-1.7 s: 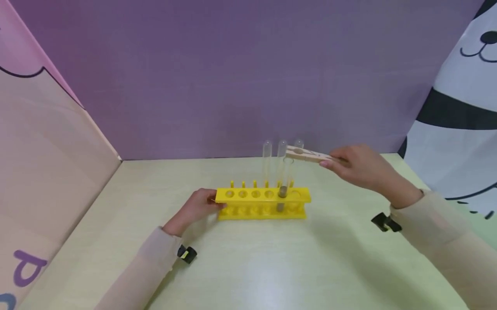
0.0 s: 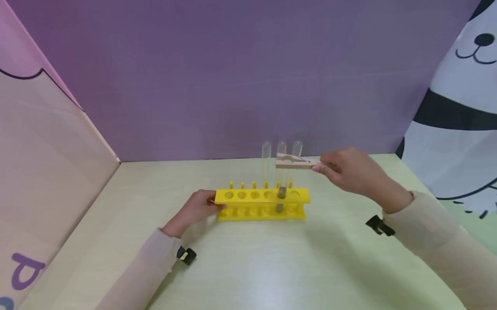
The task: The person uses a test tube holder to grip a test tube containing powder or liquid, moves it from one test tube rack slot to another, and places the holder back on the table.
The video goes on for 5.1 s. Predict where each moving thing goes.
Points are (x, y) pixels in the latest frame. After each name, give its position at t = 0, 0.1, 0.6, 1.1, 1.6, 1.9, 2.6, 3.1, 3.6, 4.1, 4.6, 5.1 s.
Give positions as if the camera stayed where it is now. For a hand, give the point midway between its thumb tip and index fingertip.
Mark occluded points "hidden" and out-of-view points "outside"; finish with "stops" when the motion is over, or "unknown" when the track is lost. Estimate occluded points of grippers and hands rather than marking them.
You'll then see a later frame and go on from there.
wooden test tube holder: (315, 164) (315, 164) (313, 168) (312, 171) (311, 173) (311, 174) (310, 176) (309, 181) (307, 183) (307, 186) (306, 190) (306, 193)
right hand: (322, 174) (323, 174) (321, 177) (320, 180) (319, 182) (319, 183) (318, 185) (316, 189) (314, 192) (314, 195) (313, 198) (313, 200)

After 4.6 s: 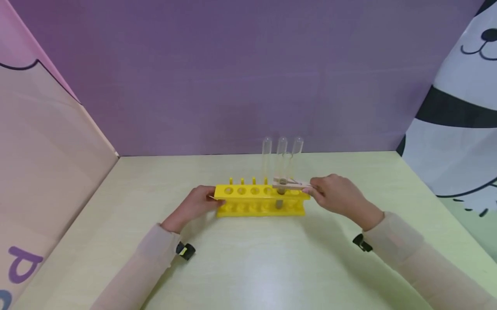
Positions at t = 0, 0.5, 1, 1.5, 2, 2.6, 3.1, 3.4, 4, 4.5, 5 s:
wooden test tube holder: (306, 187) (306, 190) (305, 190) (305, 191) (305, 191) (306, 189) (307, 184) (307, 178) (310, 169) (305, 168) (301, 169)
glass test tube with gray powder: (283, 181) (283, 181) (283, 181) (283, 181) (283, 181) (283, 180) (285, 174) (283, 169) (285, 159) (280, 156) (276, 158)
right hand: (314, 195) (313, 197) (312, 198) (312, 198) (311, 199) (311, 198) (313, 192) (314, 187) (316, 178) (311, 176) (306, 179)

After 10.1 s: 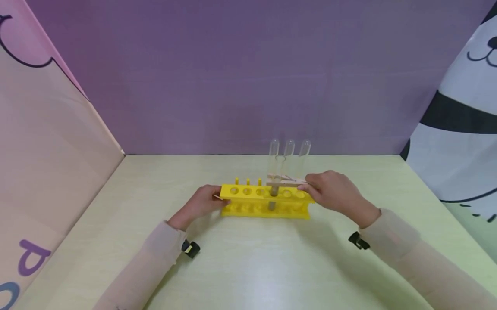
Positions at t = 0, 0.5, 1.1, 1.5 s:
wooden test tube holder: (302, 183) (305, 174) (308, 167) (308, 161)
right hand: (309, 192) (312, 183) (314, 178) (315, 174)

